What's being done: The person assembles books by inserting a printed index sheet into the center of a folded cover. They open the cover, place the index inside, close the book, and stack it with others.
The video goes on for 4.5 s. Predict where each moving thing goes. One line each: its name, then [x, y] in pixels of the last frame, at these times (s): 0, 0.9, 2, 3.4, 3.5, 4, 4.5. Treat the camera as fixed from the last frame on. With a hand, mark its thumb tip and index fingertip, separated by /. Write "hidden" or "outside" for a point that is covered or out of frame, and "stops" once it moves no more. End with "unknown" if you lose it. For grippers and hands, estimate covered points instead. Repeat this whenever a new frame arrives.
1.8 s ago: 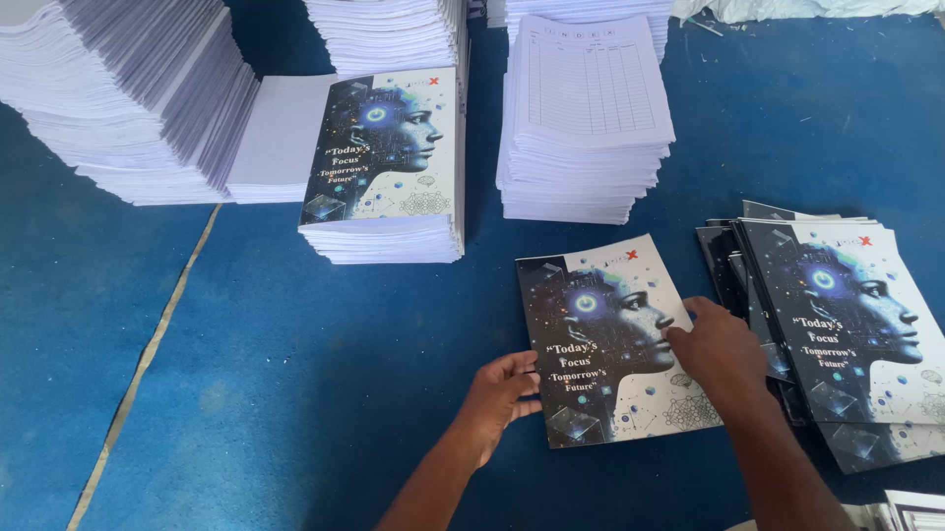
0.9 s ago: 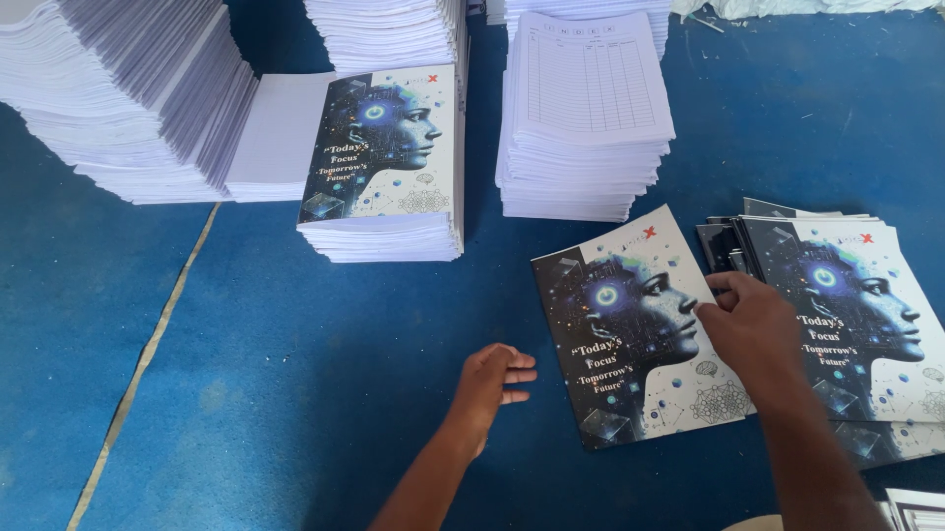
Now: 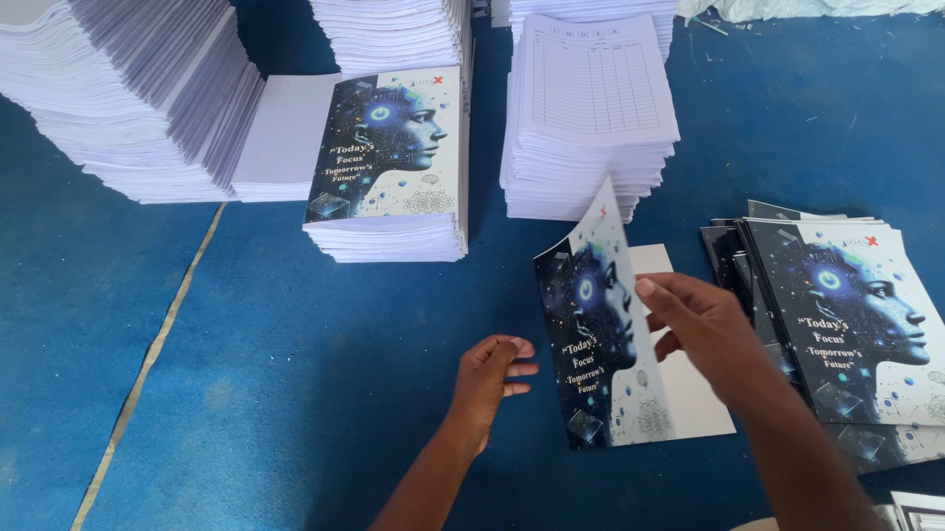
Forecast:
folded book cover with robot face print: [620, 336] [565, 349] [576, 355] [563, 363] [563, 364] [557, 363] [555, 362]
left hand: [517, 340]/[532, 350] [459, 297]/[499, 300] [491, 347]/[477, 325] [444, 355]/[417, 352] [441, 359]/[404, 340] [433, 357]/[421, 338] [431, 358]/[420, 337]
right hand: [647, 289]/[629, 294] [543, 361]/[568, 335] [573, 361]/[620, 336] [576, 390]/[610, 340] [576, 391]/[610, 340] [570, 385]/[602, 337] [574, 380]/[598, 338]

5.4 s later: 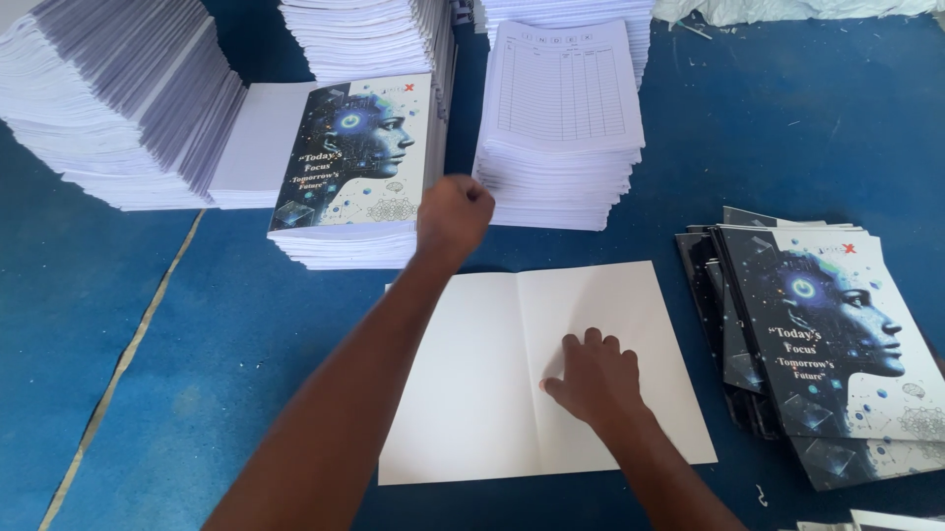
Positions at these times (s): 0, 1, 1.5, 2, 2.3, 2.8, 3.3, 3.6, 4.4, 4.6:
bundle of white index pages: [563, 84] [564, 84] [564, 83] [574, 83] [576, 84] [575, 94] [560, 123] [562, 124] [570, 186] [571, 216]
left hand: [487, 198]/[485, 202] [490, 119]/[475, 126] [492, 109]/[473, 112] [502, 104]/[484, 110] [507, 105]/[503, 113] [522, 126]/[507, 140] [506, 166]/[509, 173] [523, 171]/[518, 175] [518, 263]/[523, 251] [520, 290]/[527, 278]
right hand: [546, 385]/[574, 349] [541, 389]/[573, 357] [541, 389]/[572, 356] [541, 391]/[573, 357] [540, 392]/[573, 358] [539, 394]/[569, 357] [530, 395]/[553, 357] [529, 394]/[551, 357] [546, 357]/[564, 336] [563, 337]/[572, 308]

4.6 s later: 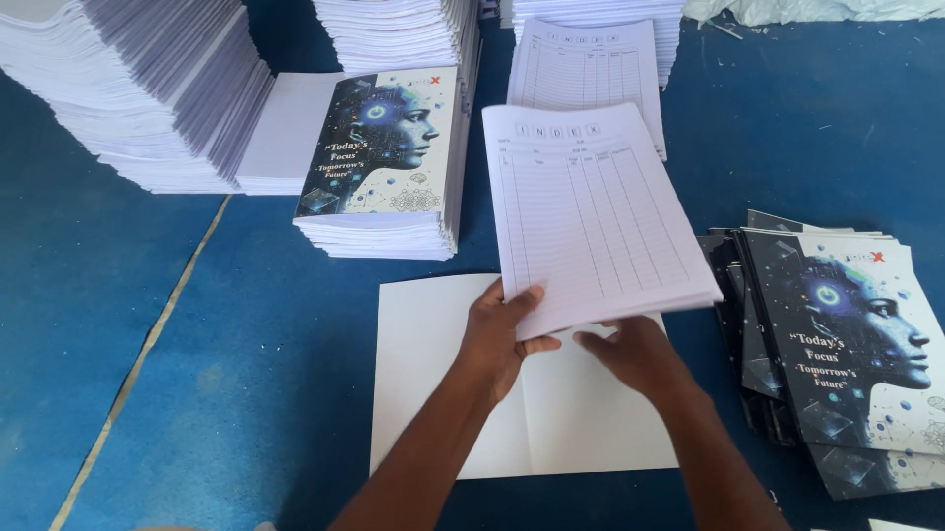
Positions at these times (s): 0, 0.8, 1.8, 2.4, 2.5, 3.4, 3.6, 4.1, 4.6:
folded book cover with robot face print: [524, 376] [524, 376] [524, 376] [518, 379] [516, 379] [510, 366] stops
bundle of white index pages: [592, 212] [596, 294] [614, 323] [609, 328] [608, 328] [605, 334] stops
left hand: [537, 286]/[544, 274] [543, 369]/[551, 356] [445, 342]/[429, 336] [402, 344]/[386, 347] [399, 340]/[394, 342] [395, 324]/[394, 323] [395, 323]/[394, 321] [401, 289]/[421, 305] [479, 338]/[497, 314]
right hand: [577, 335]/[587, 306] [663, 274]/[636, 290] [652, 337]/[652, 312] [647, 343]/[647, 319] [646, 342]/[647, 319] [643, 346]/[644, 323] stops

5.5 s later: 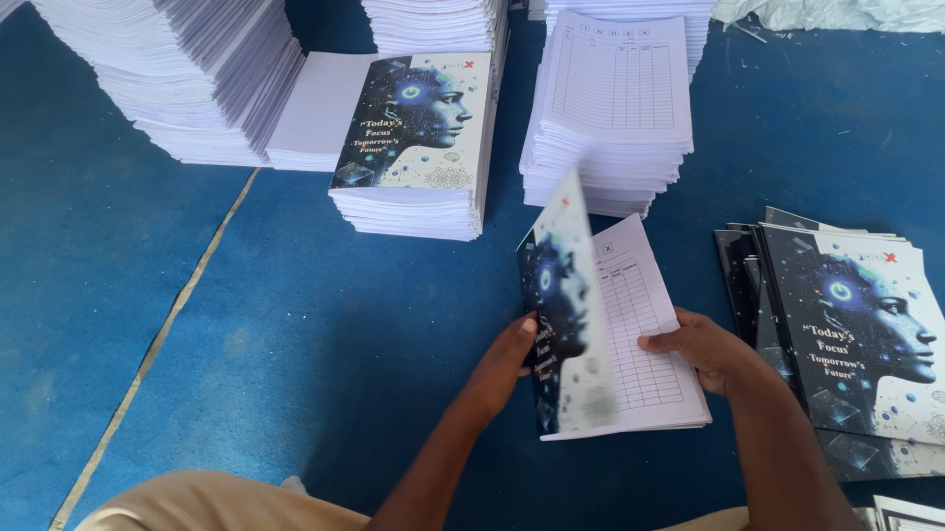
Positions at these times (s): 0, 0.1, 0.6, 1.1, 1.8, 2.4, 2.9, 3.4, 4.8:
folded book cover with robot face print: [569, 324] [594, 319] [610, 322] [606, 317] [592, 303] [578, 300] [569, 298] [565, 282] [546, 254]
bundle of white index pages: [620, 329] [652, 317] hidden hidden hidden hidden hidden hidden hidden
left hand: [526, 317]/[533, 314] [533, 323]/[538, 318] [551, 365]/[540, 327] [522, 328]/[508, 306] [519, 311]/[520, 295] [516, 301]/[518, 300] [515, 300]/[520, 288] [516, 292]/[524, 276] [488, 259]/[493, 248]
right hand: [645, 341]/[642, 322] [649, 338]/[646, 317] [655, 324]/[649, 313] [654, 318]/[641, 320] [650, 318]/[641, 314] [631, 314]/[626, 306] [621, 317]/[612, 310] [667, 267]/[617, 276] [608, 341]/[601, 323]

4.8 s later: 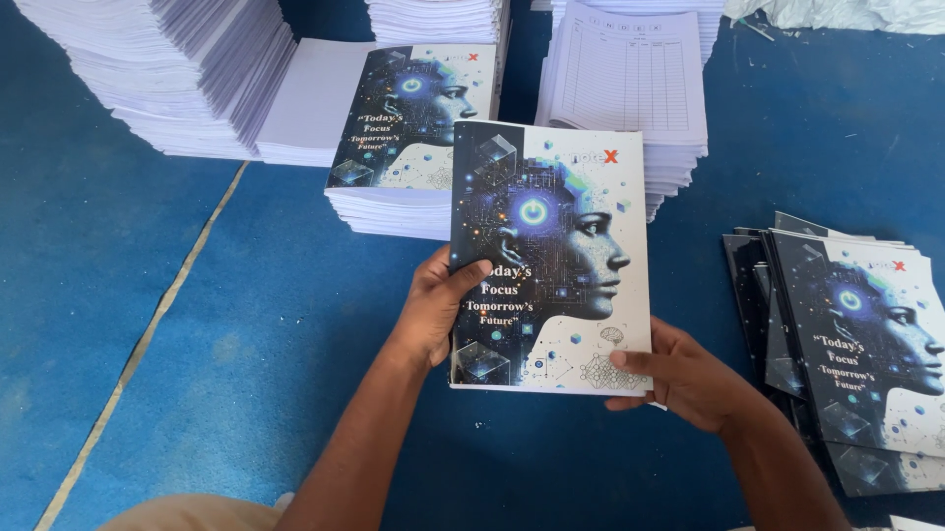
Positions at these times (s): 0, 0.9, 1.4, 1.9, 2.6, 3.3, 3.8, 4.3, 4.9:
folded book cover with robot face print: [551, 258] [538, 234] [514, 157] [425, 102] [414, 110] stops
left hand: [491, 263]/[497, 252] [487, 243]/[484, 236] [414, 230]/[459, 237] [441, 246]/[477, 249] [462, 256]/[482, 255] [456, 259]/[474, 254] [459, 260]/[476, 259] [487, 269]/[472, 256] [508, 285]/[506, 254]
right hand: [613, 348]/[604, 327] [629, 324]/[616, 308] [603, 253]/[592, 243] [524, 180]/[518, 173] [486, 173]/[486, 174] [482, 189]/[518, 156] [480, 199]/[526, 160] [488, 189]/[546, 174] [542, 258]/[577, 251]

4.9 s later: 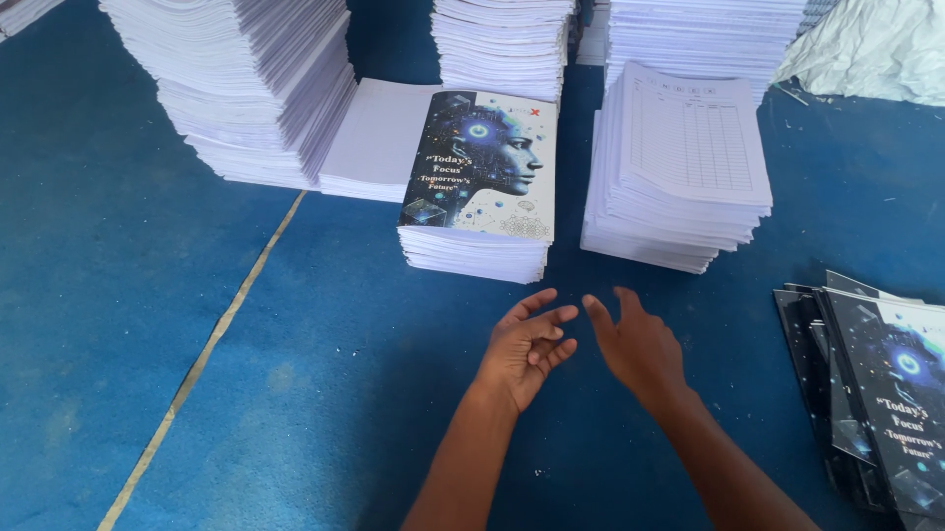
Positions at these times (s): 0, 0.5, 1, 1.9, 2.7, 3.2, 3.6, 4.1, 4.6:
folded book cover with robot face print: [907, 406] [907, 406] [907, 406] [907, 406] [912, 407] [885, 409] [837, 406] [761, 392] [705, 393]
left hand: [560, 327]/[553, 295] [560, 341]/[574, 308] [561, 345]/[572, 318] [575, 339]/[573, 331] [576, 340]/[576, 334] [573, 342]/[576, 336] [576, 344]/[579, 338] [602, 363]/[601, 360] [607, 390]/[607, 378]
right hand: [590, 301]/[621, 295] [626, 341]/[658, 338] [667, 360]/[695, 362] [786, 373]/[824, 367] [800, 407]/[843, 414] [792, 390]/[816, 390] [733, 378]/[756, 389] [667, 374]/[684, 385] [617, 378]/[633, 387]

